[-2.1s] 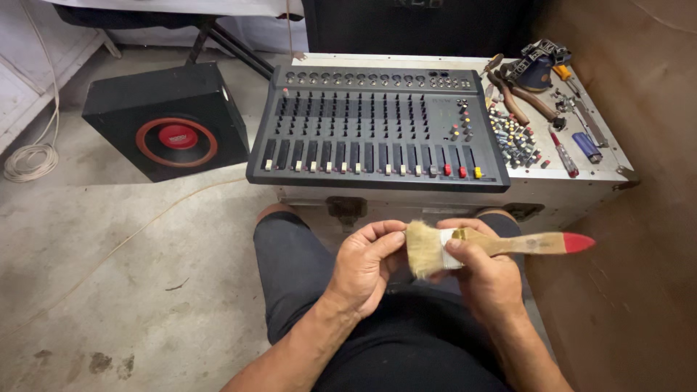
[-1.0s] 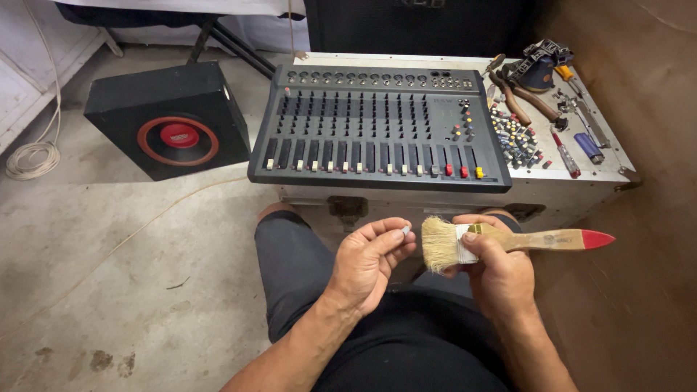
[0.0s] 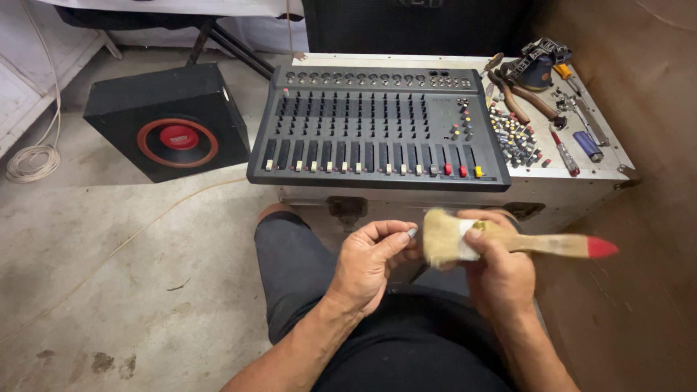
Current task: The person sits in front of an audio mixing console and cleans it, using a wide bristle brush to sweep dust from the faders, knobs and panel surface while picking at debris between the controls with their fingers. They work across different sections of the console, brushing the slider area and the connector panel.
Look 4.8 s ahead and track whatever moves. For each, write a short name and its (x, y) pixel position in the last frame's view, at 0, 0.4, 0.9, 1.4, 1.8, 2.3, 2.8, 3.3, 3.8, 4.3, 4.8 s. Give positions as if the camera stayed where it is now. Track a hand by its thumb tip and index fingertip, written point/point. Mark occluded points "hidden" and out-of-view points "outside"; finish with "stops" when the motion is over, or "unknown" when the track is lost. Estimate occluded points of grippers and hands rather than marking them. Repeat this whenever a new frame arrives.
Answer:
wide bristle brush with red-tipped wooden handle: (510, 242) (493, 245) (499, 243) (502, 242) (507, 243) (502, 245) (504, 243) (497, 242) (502, 241) (506, 240) (506, 238)
right hand: (474, 234)/(466, 216) (459, 248)/(447, 233) (464, 242)/(454, 226) (470, 231)/(460, 212) (472, 236)/(466, 218) (466, 244)/(456, 230) (467, 236)/(459, 221) (464, 234)/(457, 216) (471, 235)/(463, 219) (472, 237)/(465, 225) (470, 229)/(464, 215)

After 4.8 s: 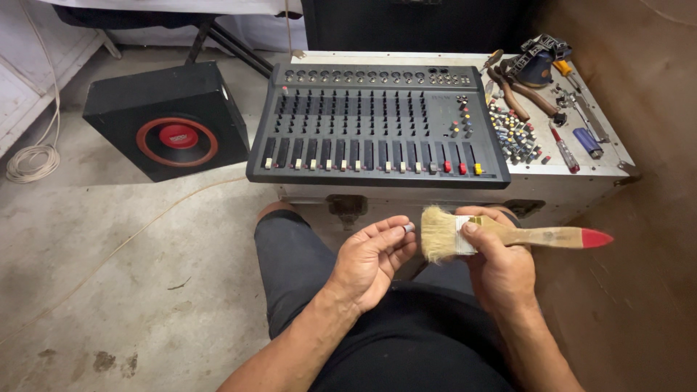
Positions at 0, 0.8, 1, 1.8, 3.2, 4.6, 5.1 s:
wide bristle brush with red-tipped wooden handle: (506, 235) (508, 238) (486, 241) (501, 238) (499, 240) (490, 239) (483, 243)
right hand: (471, 226)/(464, 213) (475, 227)/(468, 214) (451, 237)/(442, 228) (466, 232)/(457, 222) (463, 238)/(454, 228) (453, 238)/(444, 231) (446, 247)/(436, 239)

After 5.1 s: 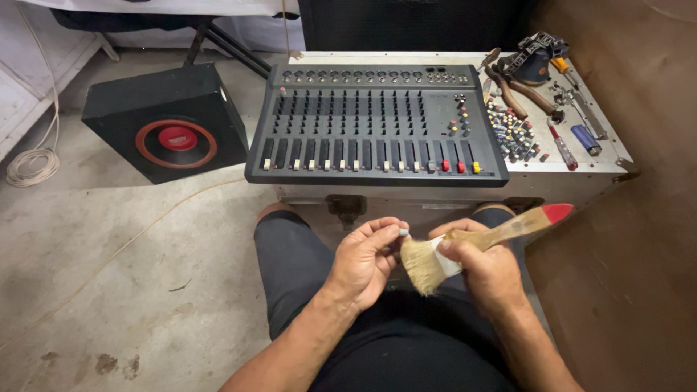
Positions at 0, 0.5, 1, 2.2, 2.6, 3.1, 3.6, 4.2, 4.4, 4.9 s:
wide bristle brush with red-tipped wooden handle: (482, 241) (491, 237) (511, 234) (500, 235) (501, 235) (493, 237) (505, 235) (511, 234) (512, 235) (494, 242)
small grey knob with red cap: (404, 232) (406, 231) (410, 232) (407, 232) (410, 235) (411, 236) (414, 239) (413, 239) (415, 242) (410, 239)
left hand: (390, 227)/(394, 223) (393, 230)/(399, 225) (400, 233)/(401, 226) (400, 234)/(401, 225) (400, 235)/(404, 228) (401, 234)/(404, 227) (406, 238)/(410, 229) (404, 237)/(412, 231) (406, 241)/(411, 232) (402, 236)/(405, 230)
right hand: (446, 245)/(436, 237) (455, 234)/(447, 227) (477, 219)/(474, 204) (465, 231)/(458, 222) (464, 224)/(457, 216) (458, 237)/(449, 232) (467, 237)/(459, 231) (477, 226)/(469, 218) (476, 222)/(469, 211) (457, 239)/(449, 235)

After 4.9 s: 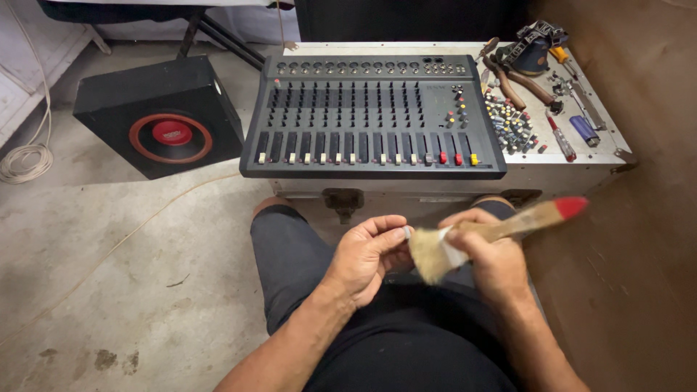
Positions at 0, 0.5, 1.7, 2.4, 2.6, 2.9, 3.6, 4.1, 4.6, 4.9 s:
wide bristle brush with red-tipped wooden handle: (491, 234) (498, 232) (503, 230) stops
right hand: (454, 232)/(446, 228) (458, 231)/(450, 227) (462, 224)/(456, 218) (467, 223)/(460, 218) (466, 222)/(459, 217) (469, 214)/(463, 207) (464, 222)/(458, 215) (462, 227)/(454, 224) (464, 223)/(458, 216) (466, 221)/(461, 211)

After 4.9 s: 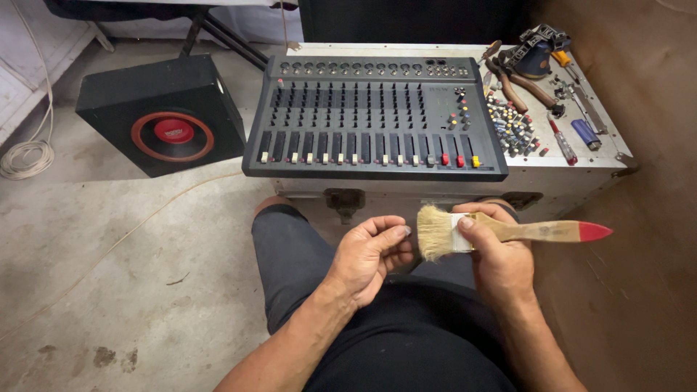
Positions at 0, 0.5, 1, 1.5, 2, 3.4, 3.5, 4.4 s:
wide bristle brush with red-tipped wooden handle: (505, 232) (510, 226) (512, 226) (503, 228) (502, 230) (513, 193) (505, 183) (496, 177)
left hand: (400, 227)/(402, 223) (404, 231)/(411, 229) (405, 230)/(410, 231) (397, 227)/(408, 222) (400, 228)/(401, 225) (376, 205)/(377, 207) (377, 199)/(380, 202) (373, 194)/(375, 195)
right hand: (467, 223)/(462, 213) (481, 212)/(480, 198) (483, 205)/(481, 195) (474, 209)/(465, 203) (470, 214)/(465, 202) (476, 182)/(474, 178) (467, 171)/(468, 166) (484, 164)/(479, 159)

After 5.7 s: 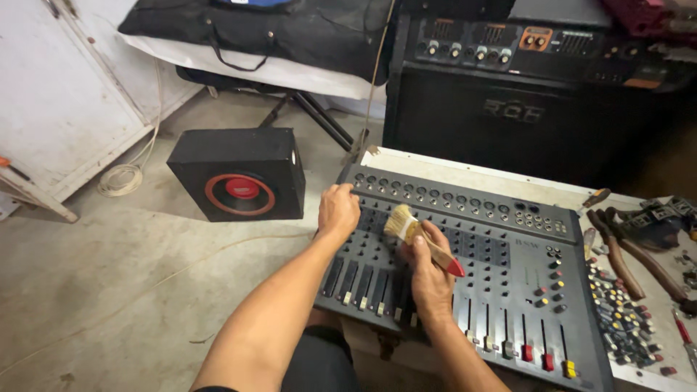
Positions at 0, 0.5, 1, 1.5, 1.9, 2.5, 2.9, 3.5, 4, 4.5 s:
wide bristle brush with red-tipped wooden handle: (423, 240) (414, 246) (414, 251) (505, 348) outside outside outside outside outside outside
small grey knob with red cap: hidden hidden hidden (432, 303) (459, 342) (450, 344) (452, 340) (471, 349) (457, 343) (454, 346)
left hand: (360, 188)/(356, 177) (345, 191)/(344, 194) (368, 199)/(363, 198) (416, 310)/(422, 298) (445, 350)/(450, 339) (441, 356)/(445, 342) (440, 354)/(443, 338) (450, 365)/(450, 327) (439, 355)/(445, 343) (437, 355)/(442, 345)
right hand: (420, 239)/(424, 222) (415, 247)/(417, 232) (412, 247)/(413, 233) (509, 347)/(503, 319) (493, 384)/(494, 363) (510, 382)/(505, 360) (530, 384)/(509, 363) (535, 379)/(520, 359) (527, 375)/(518, 357) (526, 379)/(512, 356)

